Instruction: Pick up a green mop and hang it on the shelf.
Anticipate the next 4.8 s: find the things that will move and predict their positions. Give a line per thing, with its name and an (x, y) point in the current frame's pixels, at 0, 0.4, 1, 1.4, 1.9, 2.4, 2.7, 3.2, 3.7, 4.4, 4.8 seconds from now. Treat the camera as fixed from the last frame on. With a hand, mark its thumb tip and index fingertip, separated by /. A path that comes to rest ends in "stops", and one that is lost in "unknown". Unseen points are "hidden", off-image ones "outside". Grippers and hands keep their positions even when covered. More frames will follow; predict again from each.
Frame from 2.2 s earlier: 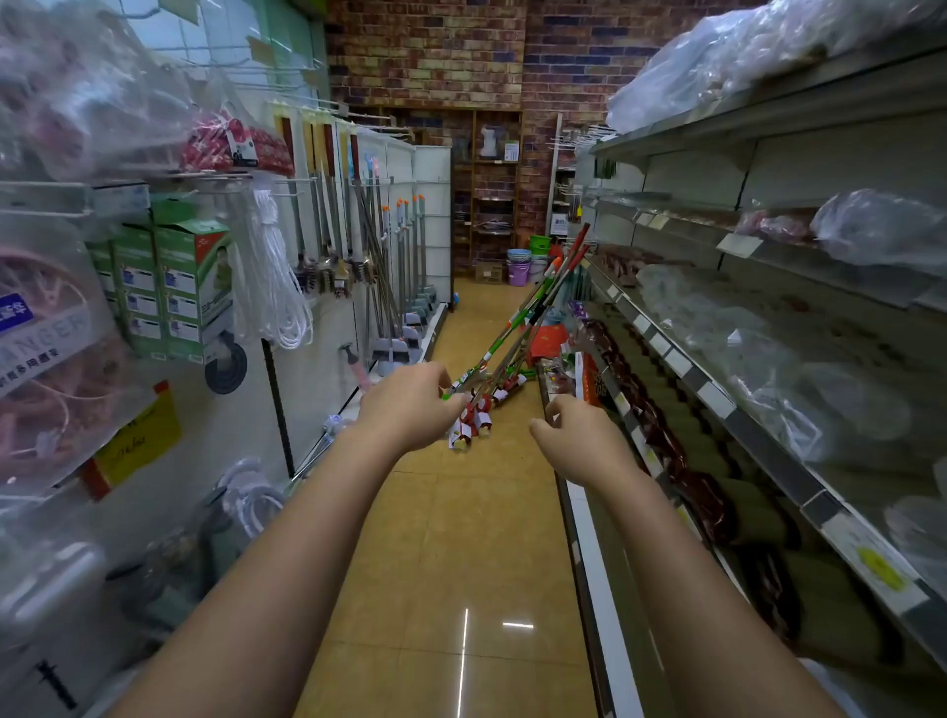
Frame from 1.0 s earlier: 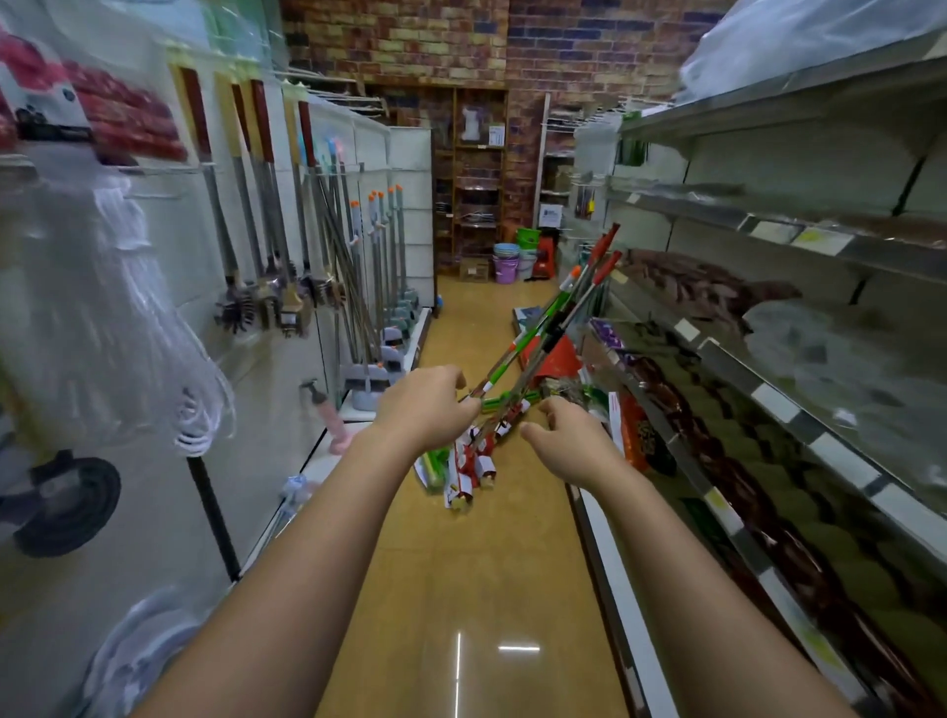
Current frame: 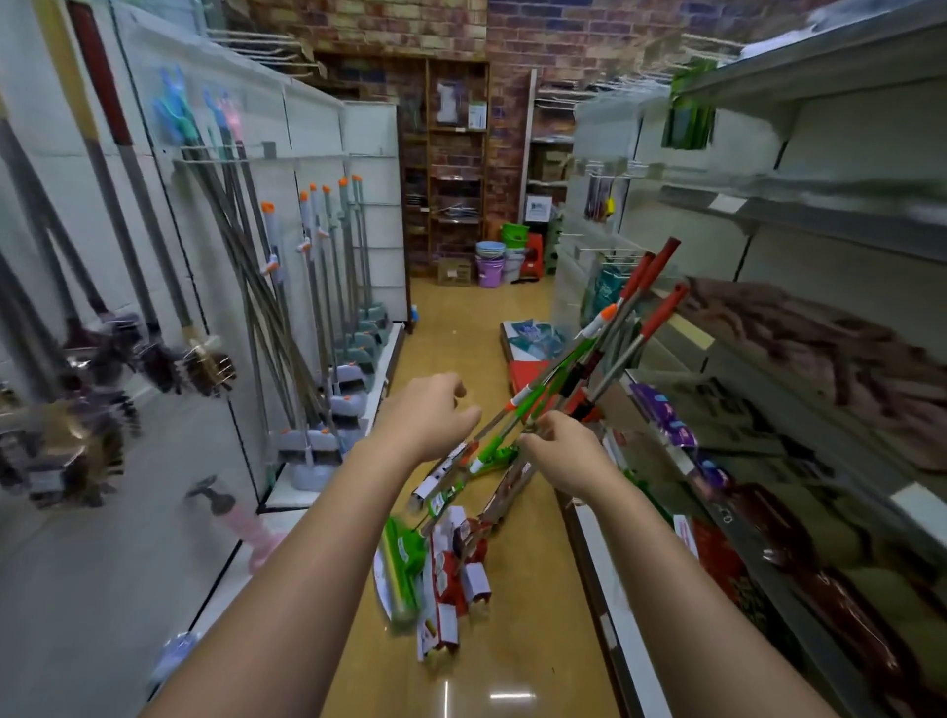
green sponge mop: (488, 452) (488, 452) (488, 452) (488, 452) (488, 452) (488, 452) (528, 436) (533, 436) (549, 430) (533, 439) (512, 422)
left hand: (478, 402)/(461, 386) (463, 319)/(455, 314) (485, 286)/(478, 286) (500, 287)/(494, 290) (532, 320)/(528, 325) (514, 380)/(509, 386) (515, 399)/(511, 402) (526, 409)/(527, 406) (535, 376)/(532, 363) (559, 349)/(565, 357) (540, 341)/(535, 358)
right hand: (518, 430)/(534, 416) (480, 340)/(497, 338) (497, 304)/(509, 307) (508, 308)/(517, 314) (550, 322)/(550, 326) (530, 376)/(524, 377) (526, 392)/(529, 398) (529, 395)/(538, 394) (531, 394)/(528, 395) (519, 397)/(524, 392) unknown

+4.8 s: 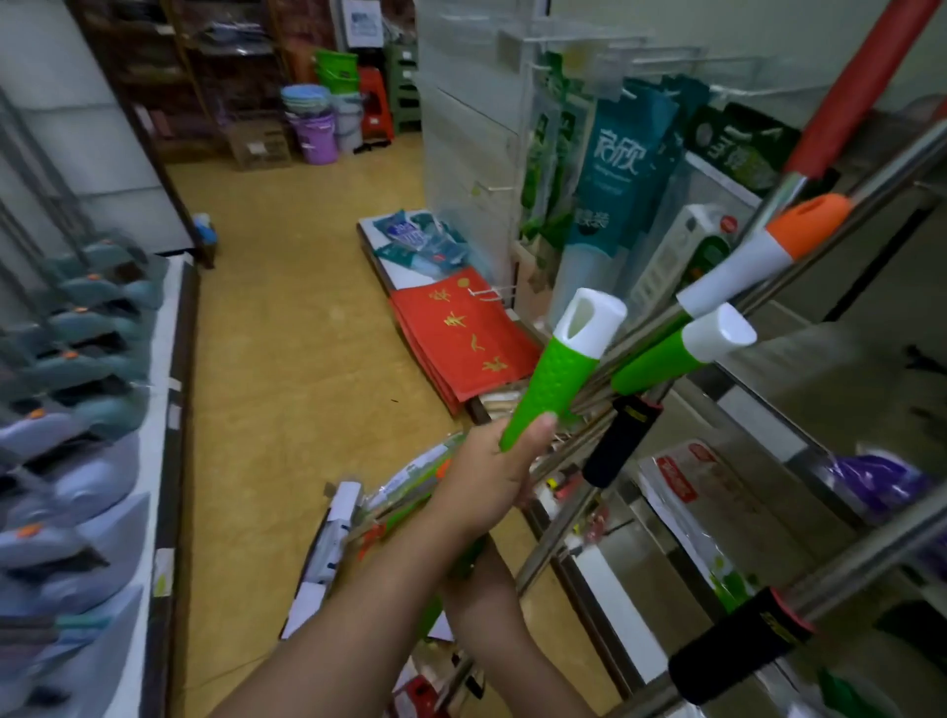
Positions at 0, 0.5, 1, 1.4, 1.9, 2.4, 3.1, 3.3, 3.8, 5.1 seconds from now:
green sponge mop: (468, 557) (84, 670) hidden hidden hidden outside outside outside outside outside

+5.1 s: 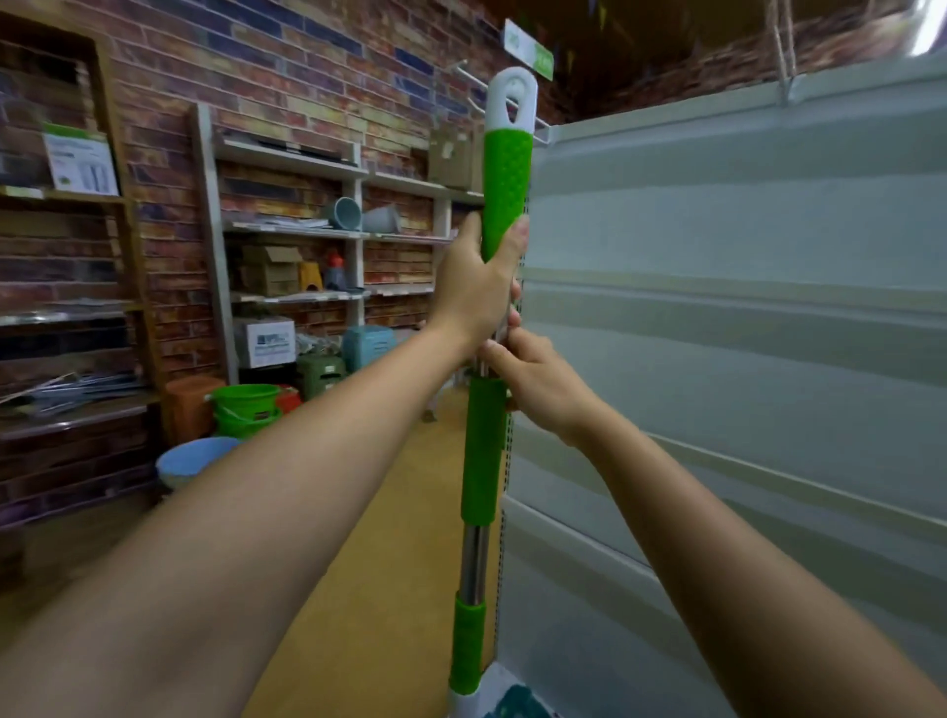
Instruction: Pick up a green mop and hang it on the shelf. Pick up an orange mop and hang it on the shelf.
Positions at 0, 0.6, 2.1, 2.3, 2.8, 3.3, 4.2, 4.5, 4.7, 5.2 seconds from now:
green sponge mop: (482, 462) (583, 400) (708, 302) (714, 316) (717, 314) (728, 317) (742, 312) stops
left hand: (522, 216)/(516, 237) (652, 190)/(642, 207) (771, 73)/(768, 94) (773, 100)/(767, 125) (762, 94)/(756, 101) (772, 129)/(768, 143) (787, 160)/(770, 181) (787, 169)/(758, 185) (796, 213)/(749, 224) outside
right hand: (473, 334)/(471, 360) (585, 318)/(584, 319) (677, 321)/(706, 333) (680, 333)/(709, 346) (693, 323)/(713, 333) (704, 328)/(722, 339) (723, 324)/(740, 331) (721, 324)/(742, 333) (718, 323)/(747, 336) outside

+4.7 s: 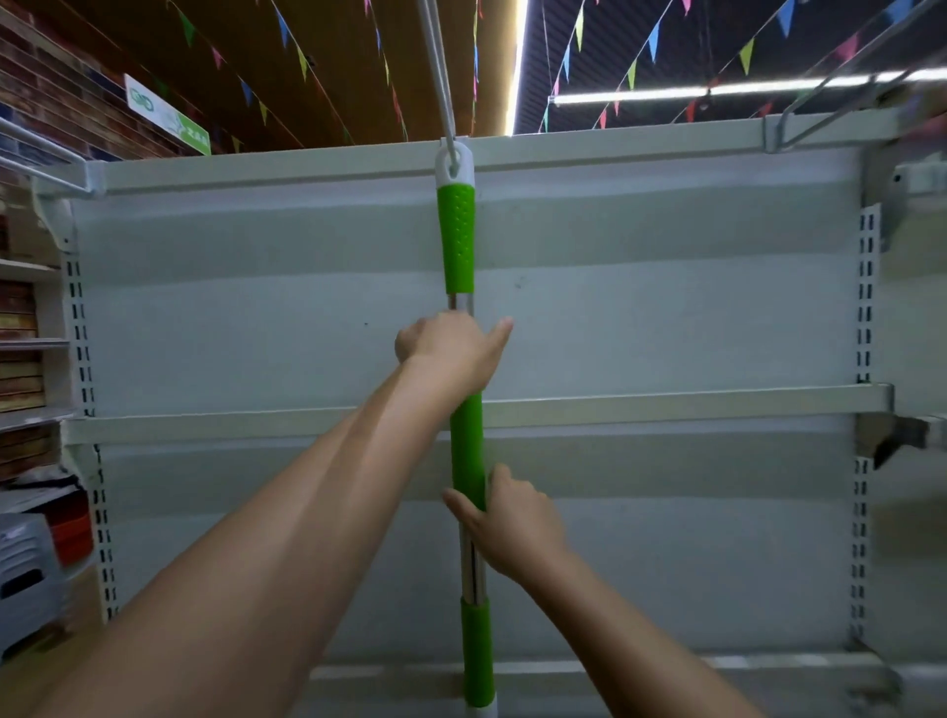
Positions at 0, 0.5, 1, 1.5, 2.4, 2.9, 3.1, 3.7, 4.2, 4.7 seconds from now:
left hand: (504, 312)/(450, 326) outside/(882, 526) unknown
right hand: (445, 482)/(486, 488) (844, 653)/(869, 651) unknown

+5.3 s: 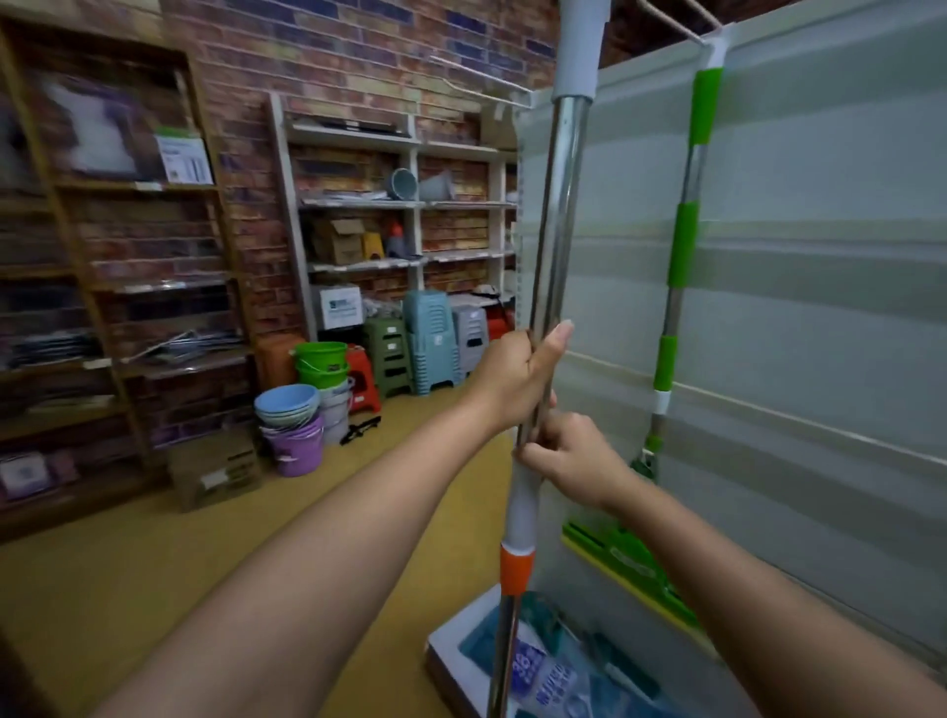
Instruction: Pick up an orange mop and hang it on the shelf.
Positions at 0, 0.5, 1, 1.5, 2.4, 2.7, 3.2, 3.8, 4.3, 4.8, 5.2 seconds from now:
orange and grey mop: (522, 506) (431, 402) (431, 349) (432, 315) (447, 311) (453, 310) (455, 307) (444, 307) (461, 312) (495, 306) (512, 304)
left hand: (572, 320)/(550, 385) (444, 274)/(436, 308) (449, 257)/(447, 286) (445, 234)/(443, 257) (465, 231)/(456, 254) (472, 232)/(464, 253) (472, 230)/(467, 253) (463, 231)/(454, 253) (480, 236)/(483, 254) (509, 235)/(505, 240) (526, 236)/(522, 239)
right hand: (520, 450)/(538, 459) (418, 362)/(428, 367) (424, 322)/(430, 325) (429, 290)/(430, 293) (449, 286)/(452, 290) (453, 284)/(457, 290) (454, 281)/(459, 287) (446, 282)/(448, 289) (460, 285)/(463, 292) (497, 282)/(503, 291) (511, 281)/(517, 290)

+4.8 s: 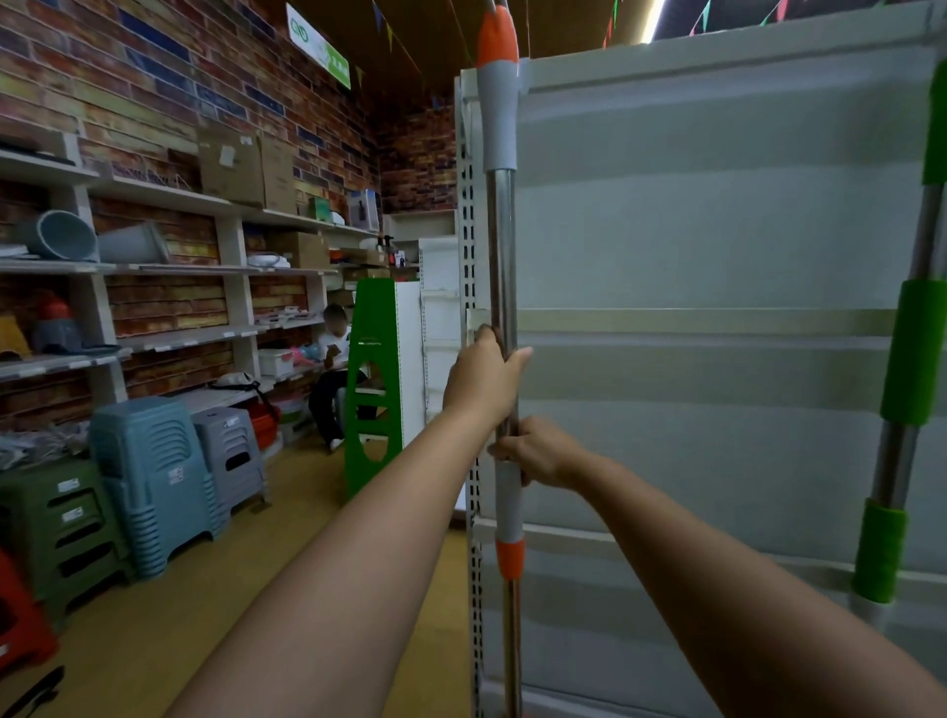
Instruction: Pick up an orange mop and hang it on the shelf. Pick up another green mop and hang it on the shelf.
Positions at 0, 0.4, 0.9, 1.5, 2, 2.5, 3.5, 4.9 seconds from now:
orange and grey mop: (509, 503) (520, 481) (515, 512) (515, 512) hidden hidden hidden hidden
left hand: (527, 341)/(500, 351) (536, 337)/(510, 343) (524, 433)/(505, 444) outside unknown
right hand: (490, 443)/(497, 456) (501, 430)/(508, 444) (533, 469)/(543, 463) outside unknown

